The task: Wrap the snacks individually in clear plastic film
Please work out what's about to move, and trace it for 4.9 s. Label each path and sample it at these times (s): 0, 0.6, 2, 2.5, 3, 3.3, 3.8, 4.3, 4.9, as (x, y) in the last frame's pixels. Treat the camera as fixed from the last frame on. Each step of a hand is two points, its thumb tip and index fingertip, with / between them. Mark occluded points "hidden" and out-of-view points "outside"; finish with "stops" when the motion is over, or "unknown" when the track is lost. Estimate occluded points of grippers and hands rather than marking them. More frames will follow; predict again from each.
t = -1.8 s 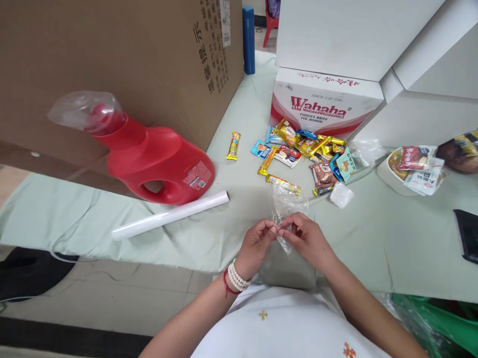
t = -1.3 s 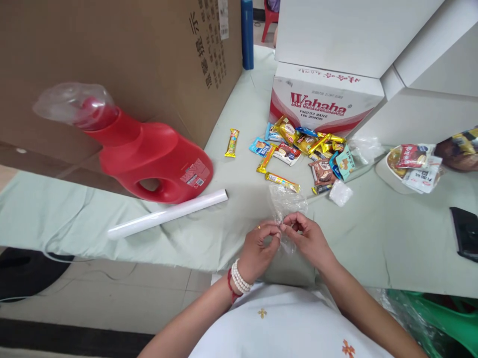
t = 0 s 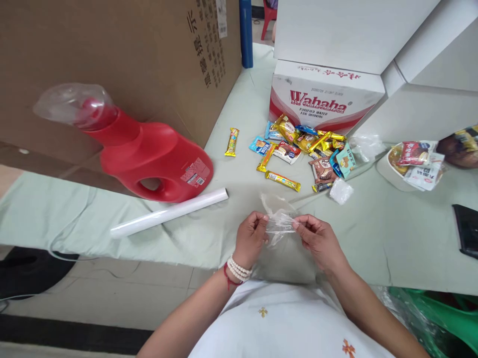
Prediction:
clear plastic film sheet: (279, 223) (282, 231) (292, 218) (292, 228) (292, 234) (299, 240) (298, 235) (284, 240) (290, 223)
brown snack packet: (323, 171) (323, 171) (323, 171) (323, 171) (323, 171) (323, 170) (340, 179) (285, 226) (289, 224)
left hand: (269, 214)/(266, 223) (263, 227)/(258, 206) (277, 226)/(278, 210) (272, 251)/(272, 207) (270, 228)/(276, 209) (268, 238)/(272, 209) (269, 243)/(270, 207) (255, 236)/(265, 213) (258, 225)/(256, 235)
right hand: (293, 220)/(293, 224) (311, 227)/(310, 232) (315, 203)/(316, 209) (328, 235)/(325, 226) (306, 230)/(298, 218) (327, 173)/(331, 176) (330, 183)/(335, 179) (304, 254)/(296, 242) (328, 236)/(327, 245)

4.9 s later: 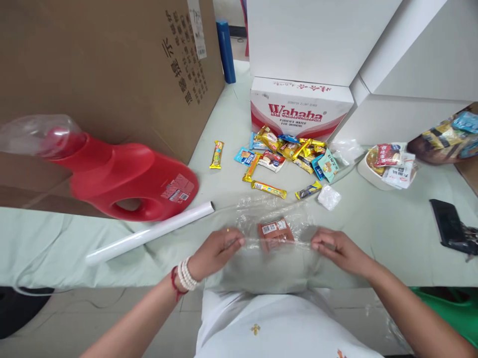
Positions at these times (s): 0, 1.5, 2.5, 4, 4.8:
clear plastic film sheet: (276, 233) (276, 238) (291, 235) (408, 152) (413, 146)
brown snack packet: (276, 234) (273, 234) (288, 230) (407, 153) (413, 147)
left hand: (243, 237)/(243, 248) (262, 235)/(260, 233) (285, 235)/(282, 232) (256, 241)/(261, 241) (244, 239)/(252, 235)
right hand: (313, 242)/(314, 251) (286, 247)/(275, 249) (300, 240)/(298, 242) (410, 152)/(418, 144) (385, 167)/(388, 152)

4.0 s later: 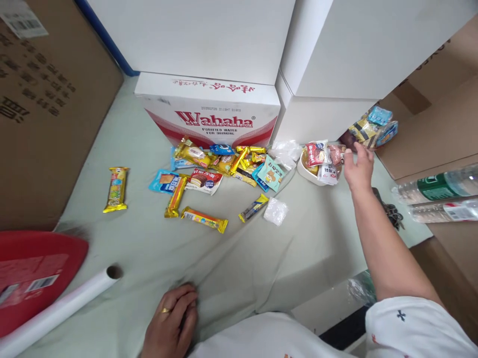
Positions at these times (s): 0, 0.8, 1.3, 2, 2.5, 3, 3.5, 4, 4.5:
clear plastic film sheet: (338, 155) (342, 149) (344, 146) stops
brown snack packet: (338, 155) (342, 149) (344, 146) stops
small folded stack of plastic film: (276, 212) (276, 212) (279, 212) (271, 227) (301, 198) (290, 202) stops
clear plastic film sheet: hidden hidden hidden hidden (251, 230) (244, 239) (229, 253) (210, 252) (221, 233)
left hand: (192, 303)/(199, 298) (166, 316)/(181, 301) (213, 272)/(223, 268) (264, 246)/(259, 238) (247, 233)/(246, 235) (239, 245)/(239, 252) (194, 256)/(199, 261) (169, 258)/(174, 262) (181, 271)/(179, 279)
right hand: (340, 154)/(346, 144) (323, 170)/(323, 155) (286, 213)/(283, 212) (274, 228)/(277, 230) (297, 207)/(299, 204) (247, 231)/(254, 235) (257, 233)/(264, 239) (246, 249)/(244, 249) (250, 273)/(234, 270)

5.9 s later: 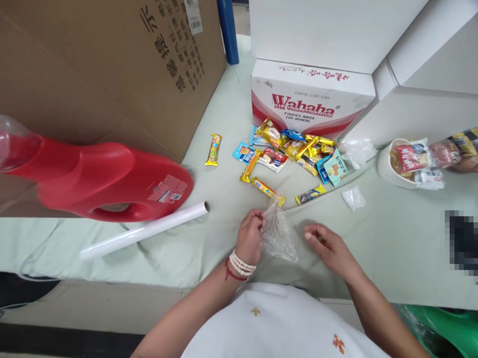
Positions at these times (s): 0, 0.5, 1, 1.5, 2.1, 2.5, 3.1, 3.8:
clear plastic film sheet: (278, 235) (270, 239) (272, 243) (275, 235) (274, 234) (277, 239) (275, 241) (275, 245)
left hand: (263, 222)/(264, 219) (249, 217)/(248, 221) (268, 208)/(268, 217) (260, 202)/(260, 212) (259, 209)/(254, 205) (282, 204)/(277, 207) (276, 191)/(272, 200) (280, 204)/(272, 207)
right hand: (304, 234)/(303, 232) (283, 224)/(285, 223) (284, 234)/(285, 235) (299, 204)/(292, 209) (292, 199)/(292, 204) (289, 208)/(286, 211) (286, 217)/(278, 212) (284, 220)/(274, 215)

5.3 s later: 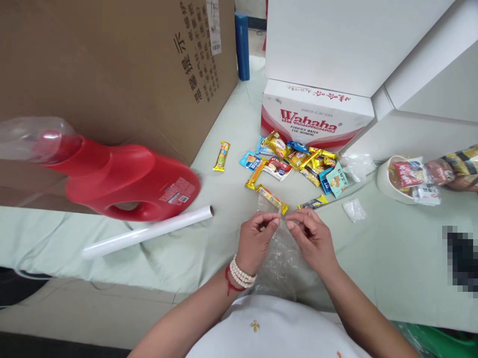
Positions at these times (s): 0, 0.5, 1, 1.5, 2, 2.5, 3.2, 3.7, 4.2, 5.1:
clear plastic film sheet: (279, 251) (278, 252) (280, 255) (282, 257) (280, 253) (282, 254) (278, 259) (283, 254) (284, 254) (274, 237)
left hand: (281, 219)/(281, 219) (279, 222)/(283, 221) (284, 224)/(284, 226) (283, 227)/(288, 226) (283, 225)/(283, 227) (285, 223)/(285, 225) (285, 212)/(286, 195) (295, 214)/(295, 216) (296, 215)/(297, 205) (226, 204)/(224, 207)
right hand: (287, 224)/(283, 220) (286, 223)/(286, 220) (287, 221)/(286, 224) (287, 220)/(288, 224) (292, 215)/(291, 221) (296, 215)/(295, 222) (294, 224)/(292, 227) (301, 219)/(297, 223) (302, 221)/(300, 225) (316, 205)/(317, 212)

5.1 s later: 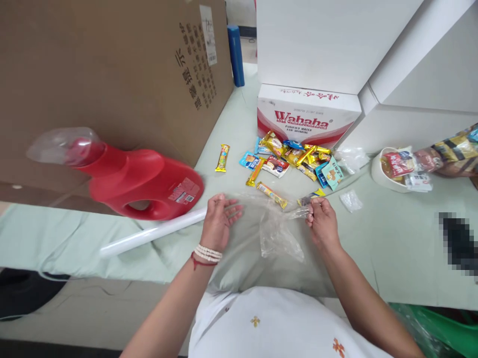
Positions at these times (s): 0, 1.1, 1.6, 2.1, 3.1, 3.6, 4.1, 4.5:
clear plastic film sheet: (275, 227) (308, 239) (297, 216) (283, 241) (315, 229) outside (427, 260) (365, 257)
left hand: (229, 198)/(227, 202) (305, 224)/(293, 233) (258, 213)/(252, 222) (250, 213)/(242, 218) (289, 217)/(296, 199) (331, 225)/(333, 226) (364, 231)/(365, 243) (327, 225)/(315, 220)
right hand: (311, 195)/(313, 203) (326, 211)/(323, 215) (343, 203)/(336, 206) (318, 227)/(317, 218) (331, 247)/(326, 232) outside unknown

